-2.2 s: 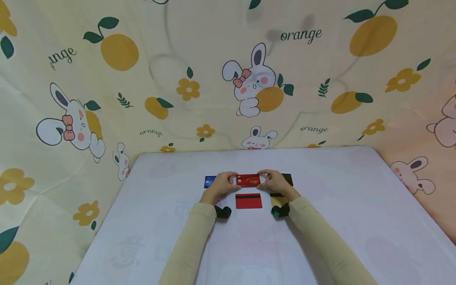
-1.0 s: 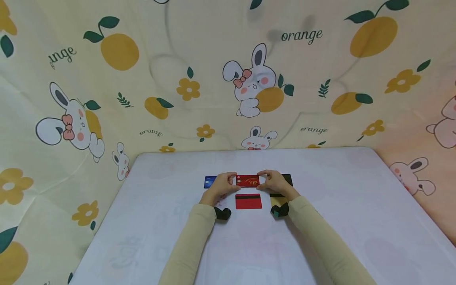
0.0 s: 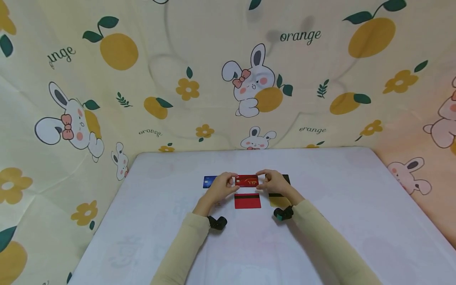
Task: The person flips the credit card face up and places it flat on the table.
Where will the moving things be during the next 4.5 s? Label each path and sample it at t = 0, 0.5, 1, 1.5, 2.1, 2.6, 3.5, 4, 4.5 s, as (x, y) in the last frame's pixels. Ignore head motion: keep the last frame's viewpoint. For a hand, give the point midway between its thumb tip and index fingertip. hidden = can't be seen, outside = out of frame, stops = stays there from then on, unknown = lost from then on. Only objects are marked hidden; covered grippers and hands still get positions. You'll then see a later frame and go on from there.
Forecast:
left hand: (243, 182) (243, 189) (242, 198) stops
right hand: (260, 181) (262, 185) (264, 193) (263, 198) stops

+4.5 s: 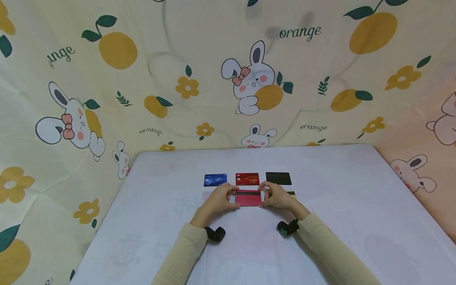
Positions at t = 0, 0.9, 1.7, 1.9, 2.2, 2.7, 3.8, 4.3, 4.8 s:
red and white credit card: (248, 198) (248, 197) (248, 192) (248, 192) (249, 191) (248, 193) (244, 188) (247, 188) (251, 189)
left hand: (244, 198) (245, 197) (247, 192) (249, 190) (251, 192) (255, 193) (255, 188) stops

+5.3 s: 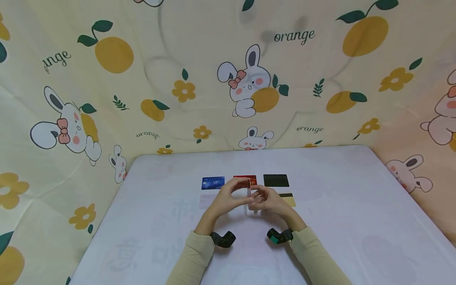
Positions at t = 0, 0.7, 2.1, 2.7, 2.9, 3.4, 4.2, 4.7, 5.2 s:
left hand: (256, 189) (254, 187) (250, 186) (245, 189) (246, 189) (245, 191) (243, 194) stops
right hand: (254, 197) (253, 198) (258, 196) (263, 192) (263, 192) (264, 194) stops

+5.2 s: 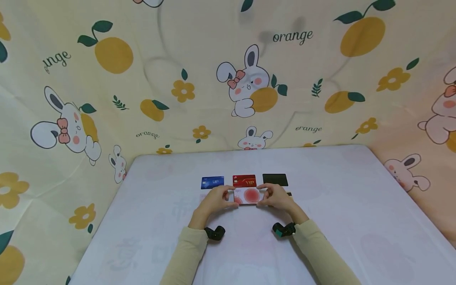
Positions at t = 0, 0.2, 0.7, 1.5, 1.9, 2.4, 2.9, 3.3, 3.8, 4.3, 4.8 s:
left hand: (242, 197) (242, 197) (241, 198) (240, 199) (241, 199) (240, 198) (240, 199) (246, 195) (258, 189) (263, 186) (265, 184)
right hand: (261, 196) (261, 196) (260, 197) (260, 197) (260, 197) (260, 197) (260, 196) (267, 190) (282, 182) (289, 179) (289, 179)

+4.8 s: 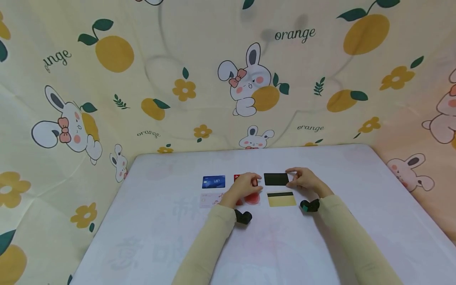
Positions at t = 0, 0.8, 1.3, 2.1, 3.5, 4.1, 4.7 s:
left hand: (266, 184) (271, 179) (271, 179) (273, 179) stops

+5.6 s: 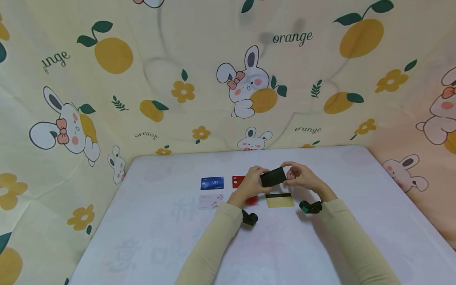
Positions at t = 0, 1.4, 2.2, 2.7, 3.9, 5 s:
left hand: (274, 180) (277, 176) (277, 174) (279, 174) (279, 171) (278, 165)
right hand: (286, 175) (283, 175) (281, 178) (279, 180) stops

